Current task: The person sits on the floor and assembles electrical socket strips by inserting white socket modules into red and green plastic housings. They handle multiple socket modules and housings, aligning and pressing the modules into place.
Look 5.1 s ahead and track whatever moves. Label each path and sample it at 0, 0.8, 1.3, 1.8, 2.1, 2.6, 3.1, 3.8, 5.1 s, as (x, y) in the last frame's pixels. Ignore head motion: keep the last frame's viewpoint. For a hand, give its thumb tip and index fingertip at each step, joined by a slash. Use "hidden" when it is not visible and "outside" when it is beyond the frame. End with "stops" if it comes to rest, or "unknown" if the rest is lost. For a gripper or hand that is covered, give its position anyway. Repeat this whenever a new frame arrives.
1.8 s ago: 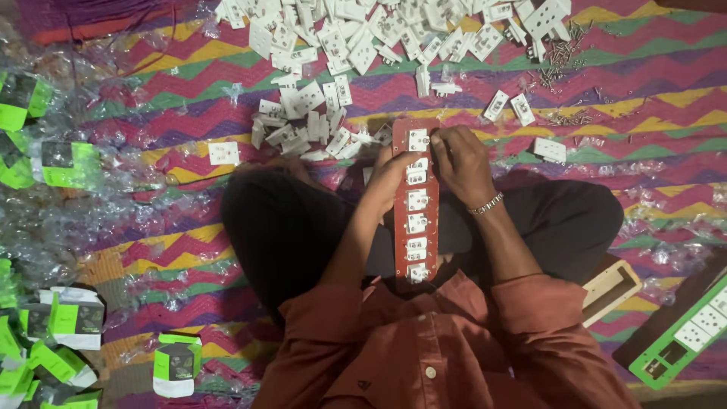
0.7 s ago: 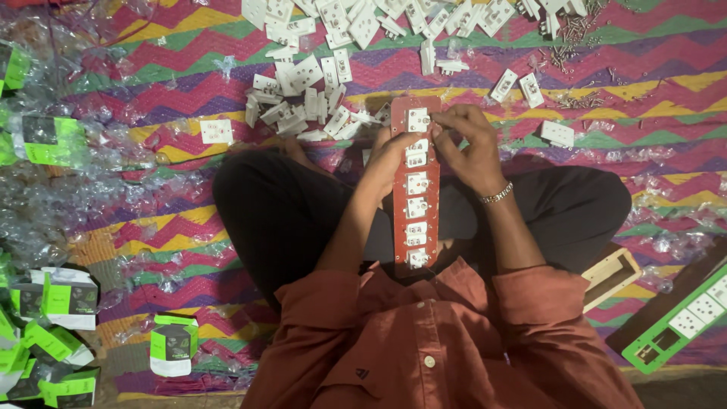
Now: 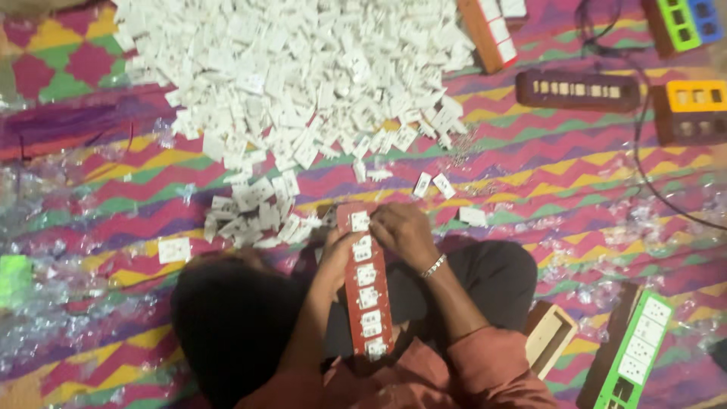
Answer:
red socket panel with white modules: (366, 284) (379, 314) (393, 294) (390, 296) (393, 295) (386, 296) (382, 301) (380, 302) (376, 299)
left hand: (359, 231)/(361, 225) (372, 261)/(376, 257) (385, 243)/(388, 238) (383, 244)/(383, 240) (386, 244)/(387, 238) (377, 246)/(377, 239) (374, 250)/(373, 244) (372, 252)/(373, 245) (369, 247)/(372, 241)
right hand: (368, 224)/(371, 220) (387, 259)/(390, 255) (404, 240)/(404, 232) (396, 237)/(399, 232) (399, 235)/(404, 232) (396, 242)/(395, 233) (391, 246)/(391, 241) (387, 239)/(394, 247) (386, 239)/(391, 241)

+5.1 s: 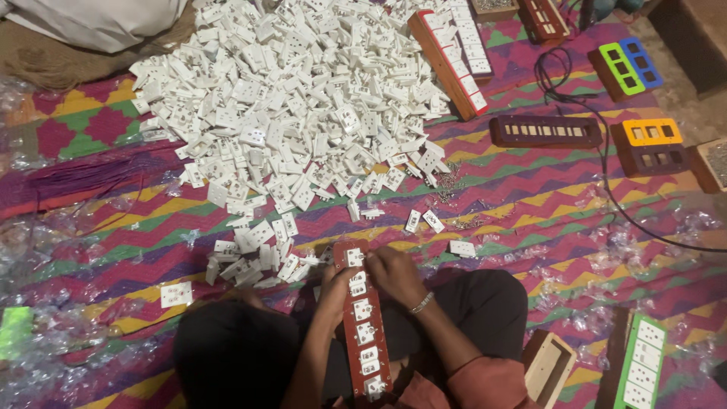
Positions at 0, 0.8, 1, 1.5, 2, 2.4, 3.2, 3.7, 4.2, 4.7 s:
red socket panel with white modules: (362, 320) (372, 329) (372, 329) (371, 317) (382, 311) stops
left hand: (355, 268)/(358, 262) (348, 252)/(356, 239) (346, 263)/(340, 240) (368, 261)/(345, 241) (370, 260)/(355, 235) (375, 254)/(355, 231) (373, 253)/(352, 228) (371, 248)/(354, 230) (368, 256)/(351, 237) (368, 260)/(351, 240)
right hand: (370, 257)/(376, 260) (446, 203)/(449, 195) (438, 211)/(444, 202) (459, 196)/(457, 194) (418, 230)/(416, 228) (394, 255)/(393, 249) (379, 255)/(377, 250) (381, 256)/(380, 245) (478, 188)/(477, 190) (455, 195)/(452, 194)

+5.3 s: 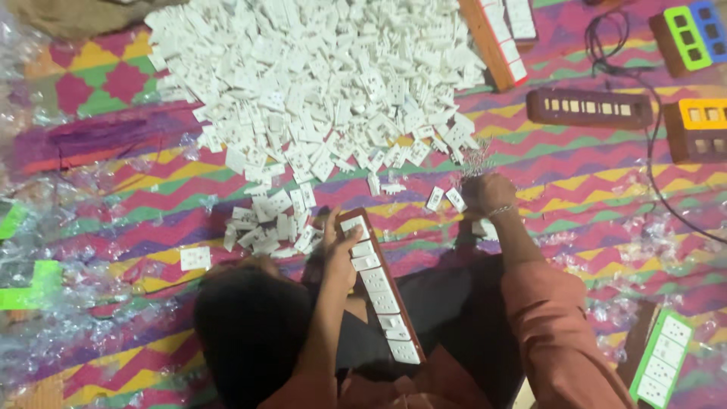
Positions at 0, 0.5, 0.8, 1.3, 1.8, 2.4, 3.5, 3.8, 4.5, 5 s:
red socket panel with white modules: (378, 285) (379, 294) (375, 304) (374, 304) (373, 302) (372, 300) stops
left hand: (360, 231)/(341, 208) (353, 231)/(346, 200) (351, 241)/(351, 197) (355, 255)/(360, 208) (358, 258)/(365, 207) (357, 257)/(364, 206) (362, 254)/(365, 205) stops
right hand: (466, 186)/(477, 182) (435, 197)/(432, 193) (379, 239)/(379, 232) (372, 251)/(369, 246) (373, 254)/(372, 248) (373, 252)/(374, 249) (371, 245)/(370, 239) (373, 239)/(375, 242) (378, 241)/(374, 241) (376, 249)/(379, 240)

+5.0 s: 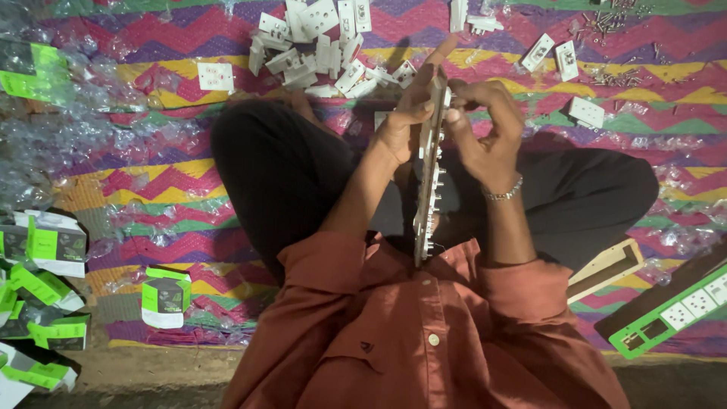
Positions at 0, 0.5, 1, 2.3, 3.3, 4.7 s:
red socket panel with white modules: (431, 167) (430, 165) (431, 164) (438, 156) stops
left hand: (431, 111)/(448, 41) (431, 109)/(447, 38) (434, 108)/(447, 37) (454, 93)/(451, 71) (450, 101)/(451, 71) (451, 100)/(452, 73)
right hand: (451, 110)/(458, 97) (452, 110)/(456, 105) (452, 103)/(461, 108) (464, 74)/(469, 74) (465, 85)/(469, 77) (472, 63)/(478, 77)

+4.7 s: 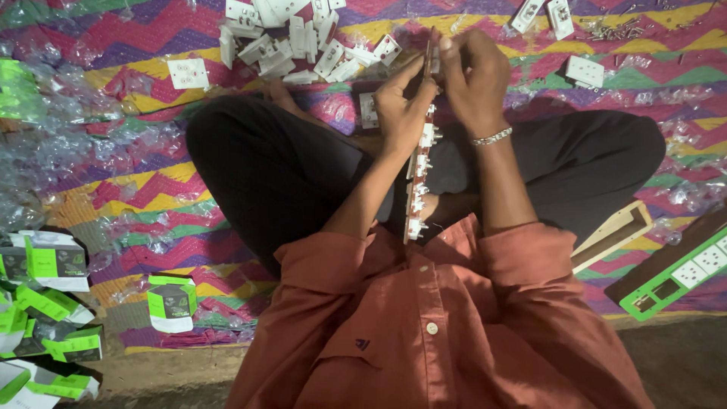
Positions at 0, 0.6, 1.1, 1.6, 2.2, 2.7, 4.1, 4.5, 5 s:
red socket panel with white modules: (421, 139) (422, 138) (422, 138) (435, 136) (468, 86) (404, 51) (679, 272) (585, 257) (559, 243)
left hand: (430, 81)/(428, 51) (427, 78)/(422, 55) (427, 78)/(424, 53) (432, 59)/(435, 38) (426, 81)/(435, 85) (407, 80)/(409, 62) (250, 5)/outside (289, 4)/outside (289, 4)/outside
right hand: (446, 39)/(455, 53) (438, 58)/(438, 50) (441, 46)/(441, 44) (437, 47)/(436, 40) (559, 7)/outside (465, 6)/(458, 16) (720, 273)/(711, 268) (629, 267)/(629, 264) (600, 248)/(599, 246)

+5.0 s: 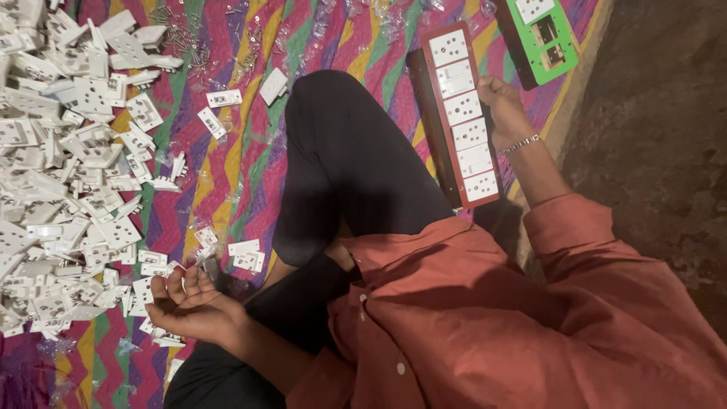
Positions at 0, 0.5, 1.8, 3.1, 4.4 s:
red socket panel with white modules: (463, 114) (490, 113) (454, 119) (456, 39) (456, 39)
green socket panel with white modules: (534, 11) (534, 11) (534, 11) (534, 11) (238, 220)
left hand: (148, 311)/(158, 281) (147, 309)/(159, 279) (153, 309)/(163, 280) (187, 338)/(164, 348) (227, 321)/(165, 330)
right hand: (478, 82)/(474, 84) (507, 87)/(506, 87) (449, 154)/(484, 100) (507, 25)/outside (248, 217)/(217, 230)

